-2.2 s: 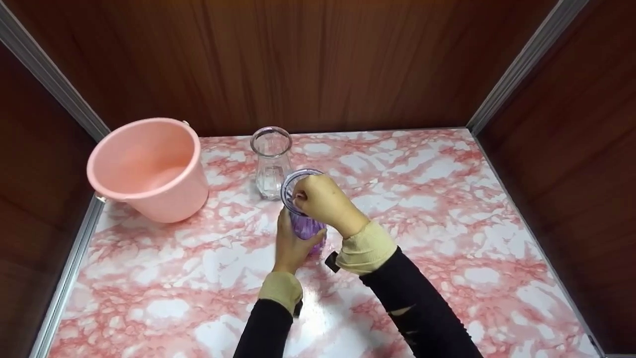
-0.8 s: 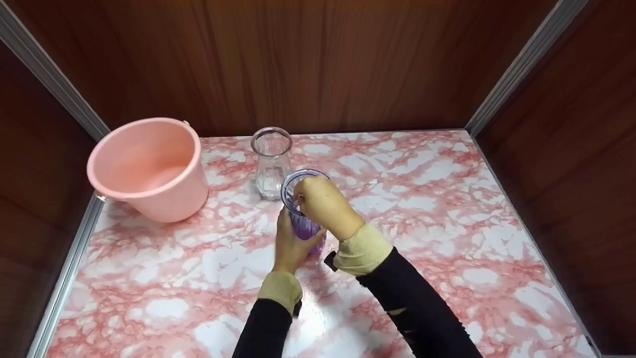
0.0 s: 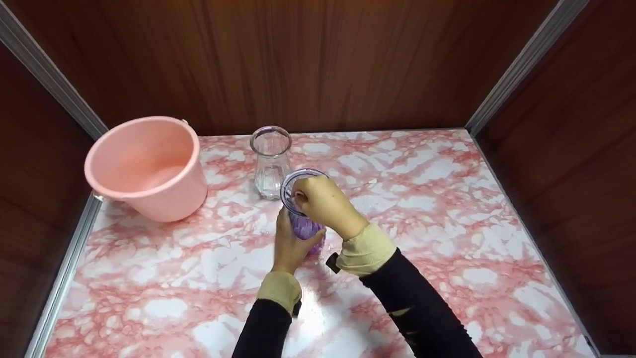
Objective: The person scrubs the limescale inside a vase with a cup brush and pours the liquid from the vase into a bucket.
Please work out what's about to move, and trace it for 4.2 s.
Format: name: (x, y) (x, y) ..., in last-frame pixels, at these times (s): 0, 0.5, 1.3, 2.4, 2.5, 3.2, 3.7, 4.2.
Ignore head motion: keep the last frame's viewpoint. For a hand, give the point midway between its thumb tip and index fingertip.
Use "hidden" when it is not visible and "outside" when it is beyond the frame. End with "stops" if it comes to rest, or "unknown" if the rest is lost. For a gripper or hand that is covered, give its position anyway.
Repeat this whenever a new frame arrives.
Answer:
sponge cup brush with pink handle: hidden hidden hidden hidden hidden (302, 198) (308, 198) (315, 193)
right hand: (306, 196) (304, 196) (305, 197) (300, 188) (300, 187) (297, 180) (310, 180) (324, 171)

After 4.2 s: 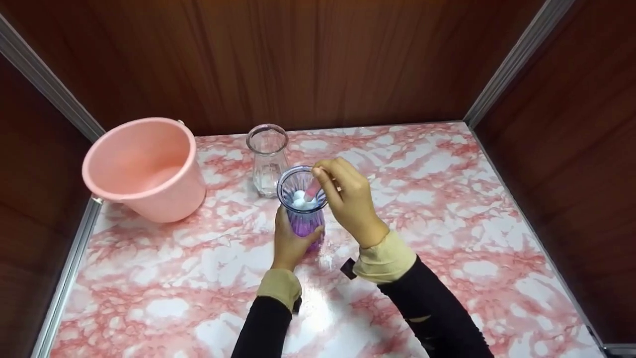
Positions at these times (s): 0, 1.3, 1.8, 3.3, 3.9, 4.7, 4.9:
sponge cup brush with pink handle: (311, 190) (329, 184) (336, 181) (347, 174) (358, 168) (375, 172) (378, 174)
right hand: (320, 167) (370, 147) (387, 144) (400, 157) (410, 159) (419, 181) (422, 188)

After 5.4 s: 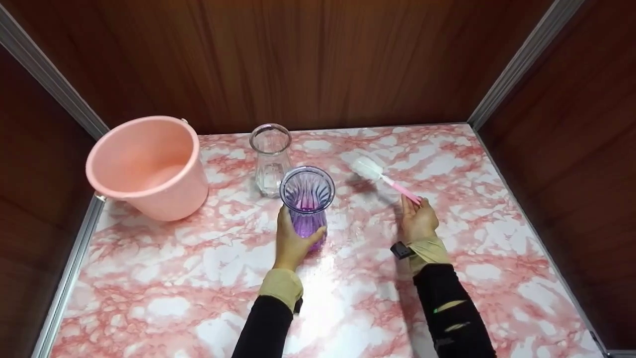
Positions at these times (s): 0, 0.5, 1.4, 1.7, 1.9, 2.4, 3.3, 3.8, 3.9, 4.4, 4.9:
sponge cup brush with pink handle: (385, 179) (381, 187) (381, 190) stops
right hand: (428, 193) (422, 194) (419, 200) (419, 201) (419, 202) (420, 207) (410, 202) (383, 197) (376, 198) (342, 212) (318, 224)

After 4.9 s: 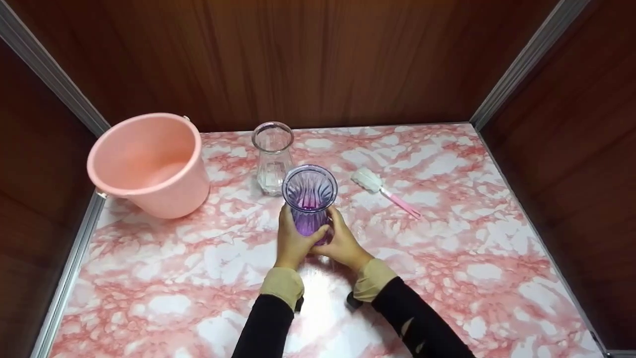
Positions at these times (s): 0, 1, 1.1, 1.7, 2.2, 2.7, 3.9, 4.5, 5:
purple glass vase: (309, 209) (308, 207) (308, 207) (308, 207) (303, 209) (286, 207) (257, 192) (242, 182) (229, 175)
left hand: (314, 209) (312, 208) (313, 206) (315, 206) (312, 210) (293, 200) (254, 182) (233, 171) (219, 166)
right hand: (319, 223) (315, 221) (316, 222) (316, 223) (315, 225) (315, 220) (305, 214) (295, 198) (287, 190)

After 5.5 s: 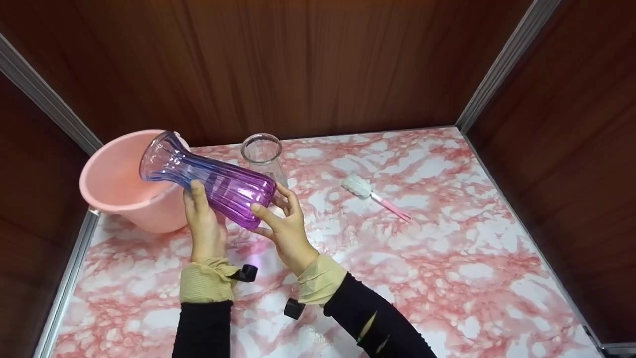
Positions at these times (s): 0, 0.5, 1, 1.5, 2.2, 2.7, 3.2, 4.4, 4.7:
purple glass vase: (211, 181) (209, 181) (208, 181) (204, 180) (199, 179) (195, 177) (189, 175) (183, 178) (189, 183)
left hand: (203, 173) (199, 174) (197, 172) (192, 171) (187, 173) (182, 172) (175, 172) (166, 177) (176, 179)
right hand: (269, 192) (267, 190) (267, 187) (262, 183) (254, 180) (246, 175) (236, 172) (223, 179) (238, 188)

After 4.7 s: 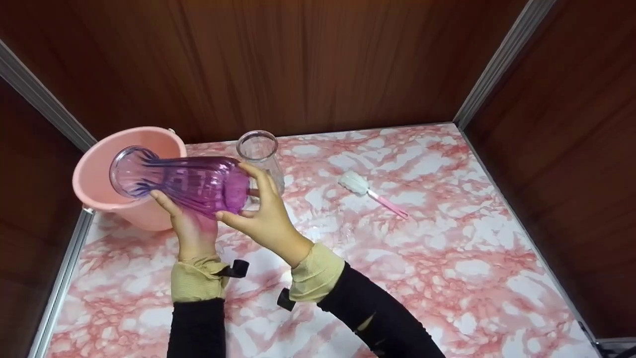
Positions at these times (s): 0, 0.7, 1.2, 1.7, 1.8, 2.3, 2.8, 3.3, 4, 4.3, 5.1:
purple glass vase: (183, 181) (211, 191) (242, 200) (271, 212) (273, 211) (302, 212) (316, 211) (322, 202) (325, 185) (324, 181) (324, 170)
left hand: (170, 176) (200, 185) (229, 193) (269, 205) (274, 206) (307, 211) (321, 212) (326, 203) (324, 190) (324, 187) (320, 178)
right hand: (233, 186) (269, 202) (291, 214) (301, 223) (302, 224) (312, 222) (322, 225) (330, 217) (335, 198) (334, 195) (335, 183)

